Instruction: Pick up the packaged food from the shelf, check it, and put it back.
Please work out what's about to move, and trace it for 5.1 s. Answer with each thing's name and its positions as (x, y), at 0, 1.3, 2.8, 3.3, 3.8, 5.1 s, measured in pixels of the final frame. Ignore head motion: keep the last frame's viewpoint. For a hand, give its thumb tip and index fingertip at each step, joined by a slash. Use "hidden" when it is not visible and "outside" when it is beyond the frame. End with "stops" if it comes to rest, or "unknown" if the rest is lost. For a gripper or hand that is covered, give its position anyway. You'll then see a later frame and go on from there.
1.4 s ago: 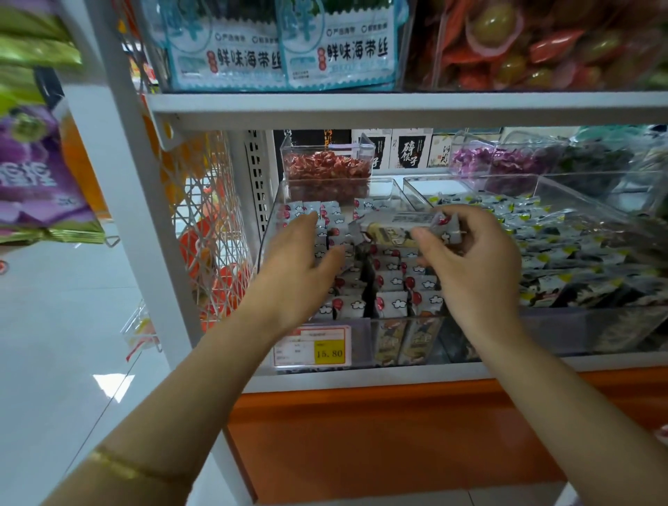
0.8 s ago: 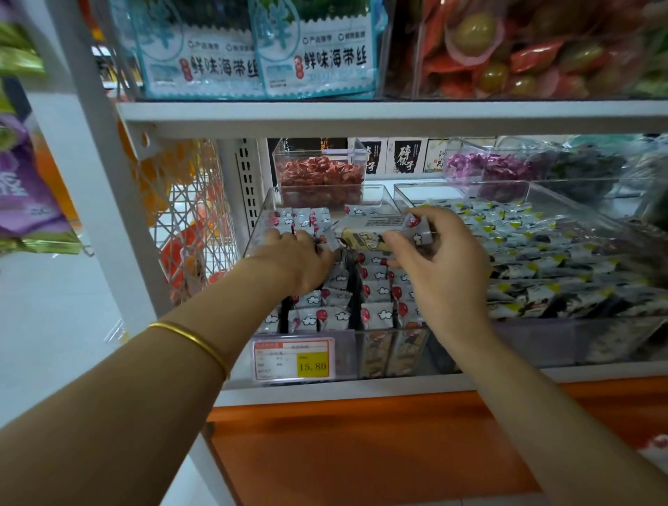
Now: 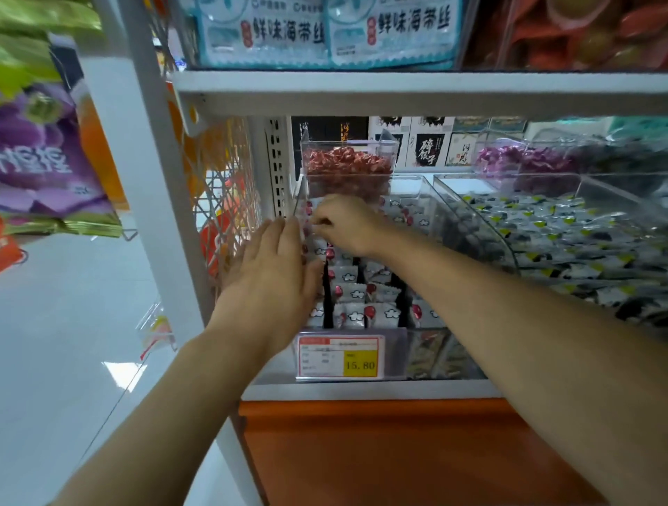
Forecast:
small white cartoon snack packet: hidden (406, 264) (410, 305) (404, 270) (465, 234) hidden
left hand: (316, 250)/(294, 207) (351, 251)/(367, 256) (371, 275)/(376, 294) (367, 275)/(361, 231) (377, 222)/(350, 223) (315, 239)/(299, 198)
right hand: (311, 229)/(312, 228) (461, 252)/(454, 256) (442, 267)/(439, 287) (432, 289)/(433, 233) (476, 229)/(487, 208) (322, 216)/(307, 216)

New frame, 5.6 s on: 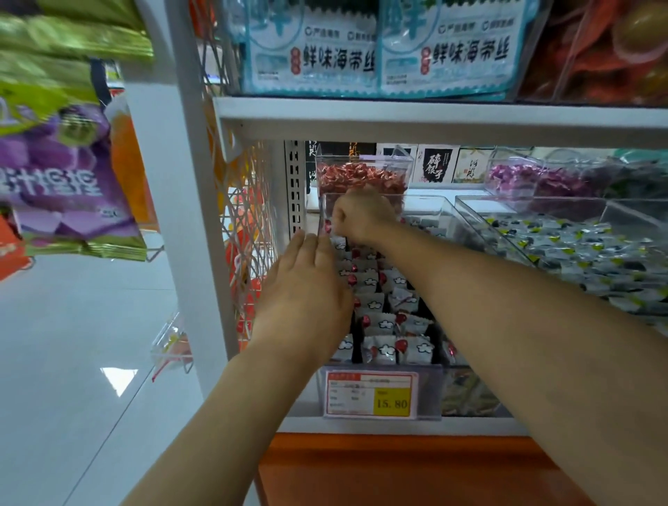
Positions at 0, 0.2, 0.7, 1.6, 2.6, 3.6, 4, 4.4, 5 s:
small white cartoon snack packet: hidden (351, 205) (437, 282) (445, 293) (452, 325) (468, 311) (449, 298) (486, 236) (473, 232)
left hand: (343, 267)/(322, 218) (345, 264)/(320, 214) (386, 283)/(377, 261) (390, 296)/(400, 273) (443, 326)/(419, 307) (413, 324)/(427, 318) (383, 292)/(417, 310) (398, 241)/(385, 241) (382, 238)/(354, 239)
right hand: (337, 215)/(340, 221) (362, 180)/(362, 180) (489, 279)/(504, 287) (508, 282)/(496, 293) (480, 294)/(478, 323) (520, 291)/(487, 282) (500, 298)/(473, 269) (493, 228)/(502, 222) (484, 224)/(494, 223)

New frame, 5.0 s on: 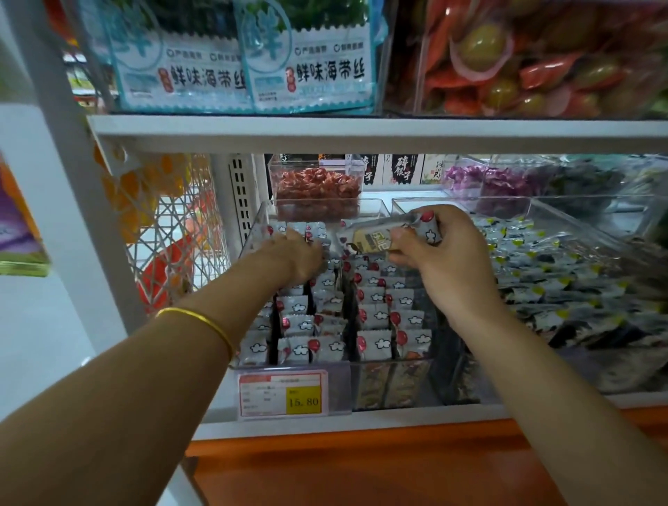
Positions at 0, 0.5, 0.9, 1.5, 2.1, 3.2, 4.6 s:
small white cartoon snack packet: (386, 234) (288, 215) (272, 232) hidden hidden hidden hidden
small white cartoon snack packet: hidden hidden hidden hidden (303, 204) (355, 299) (346, 289)
left hand: (318, 242)/(295, 244) (316, 268)/(302, 253) (265, 268)/(251, 224) (272, 271)/(264, 233) (266, 251)/(258, 219) (310, 306)/(314, 280) (315, 287)/(321, 283)
right hand: (394, 226)/(405, 225) (287, 201)/(293, 192) (268, 236)/(270, 228) (286, 218)/(283, 214) (333, 185)/(330, 186) (396, 293)/(396, 288) (373, 289)/(374, 243)

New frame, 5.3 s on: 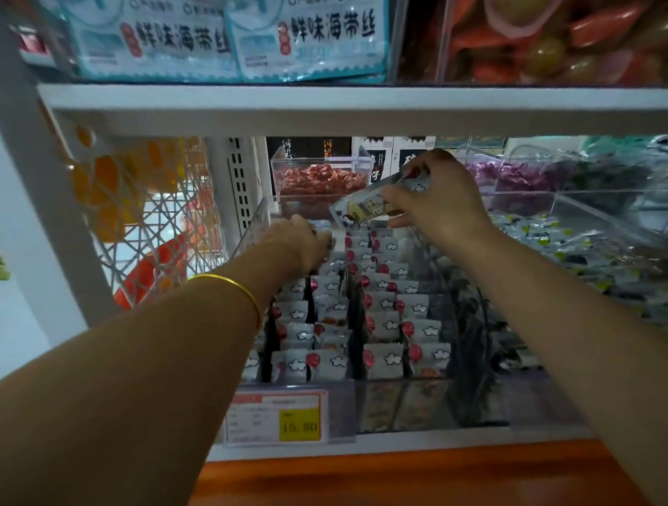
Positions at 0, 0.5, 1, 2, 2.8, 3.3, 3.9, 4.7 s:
small white cartoon snack packet: (376, 200) (319, 179) (283, 209) hidden hidden hidden hidden hidden
small white cartoon snack packet: hidden hidden hidden hidden (319, 322) (325, 294) (335, 315) (317, 352)
left hand: (331, 230)/(308, 236) (328, 231)/(309, 241) (325, 257)/(308, 235) (265, 331)/(278, 295) (290, 339)/(317, 302) (243, 290)/(294, 310) (262, 331)/(294, 265) (285, 312)/(300, 337)
right hand: (381, 184)/(396, 171) (322, 164)/(337, 154) (281, 213)/(281, 205) (270, 349)/(277, 335) (370, 268)/(363, 275) (399, 272)/(397, 296) (383, 297)/(381, 282) (356, 301)/(354, 323)

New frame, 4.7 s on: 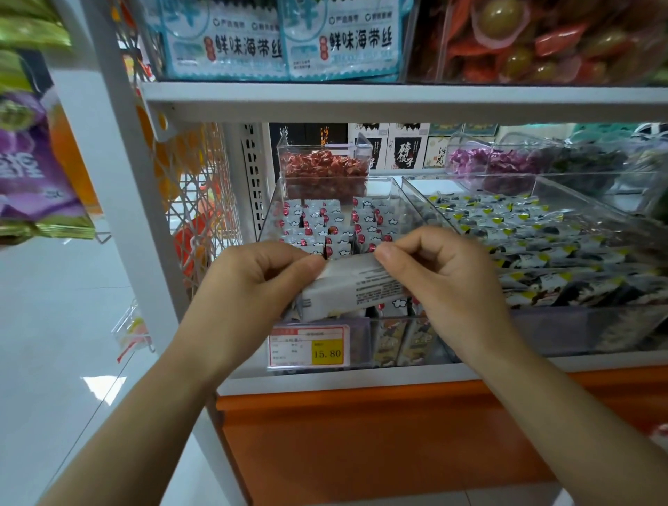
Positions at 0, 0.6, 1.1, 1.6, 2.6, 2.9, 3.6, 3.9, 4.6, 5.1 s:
small white cartoon snack packet: (347, 285) (343, 249) (333, 280) hidden hidden hidden hidden hidden hidden hidden
small white cartoon snack packet: hidden hidden hidden hidden (342, 237) (367, 238) (346, 250) (353, 262) (354, 284) (347, 282)
left hand: (326, 252)/(333, 276) (313, 253)/(311, 216) (292, 306)/(302, 281) (285, 282)/(301, 257) (306, 291)/(311, 282) (314, 250)/(324, 266) (292, 249)/(294, 254) (312, 261)/(309, 253) (334, 263)/(320, 271) (323, 274)/(323, 248)
right hand: (374, 249)/(374, 264) (373, 252)/(377, 209) (331, 265)/(337, 229) (314, 256)/(308, 250) (372, 189)/(370, 199) (421, 216)/(411, 224) (404, 237)/(400, 242) (387, 254)/(390, 237) (374, 254)/(376, 265) (374, 255)/(368, 269)

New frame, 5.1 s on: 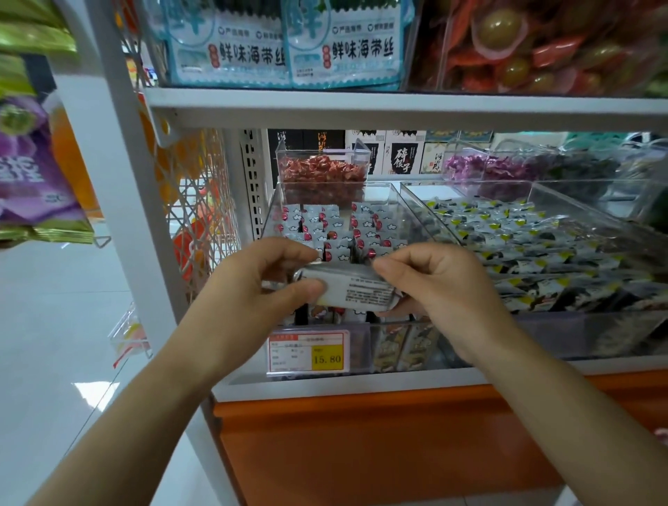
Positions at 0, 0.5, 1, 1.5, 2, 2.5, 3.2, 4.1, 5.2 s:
small white cartoon snack packet: (348, 287) (334, 259) (375, 250) (329, 261) (322, 270) hidden hidden hidden hidden
small white cartoon snack packet: hidden hidden hidden hidden hidden hidden (319, 253) (353, 259) (365, 254)
left hand: (324, 279)/(323, 253) (300, 248)/(308, 232) (329, 290)/(318, 281) (304, 304)/(298, 309) (308, 307)/(302, 307) (301, 302)/(296, 283) (278, 263)/(278, 241) (302, 245)/(320, 256) (315, 257)/(332, 259)
right hand: (374, 260)/(368, 274) (362, 270)/(358, 233) (392, 234)/(400, 227) (319, 241)/(330, 210) (297, 271)/(317, 243) (313, 269)/(318, 288) (321, 217)/(326, 221) (400, 240)/(390, 253) (418, 230)/(387, 256)

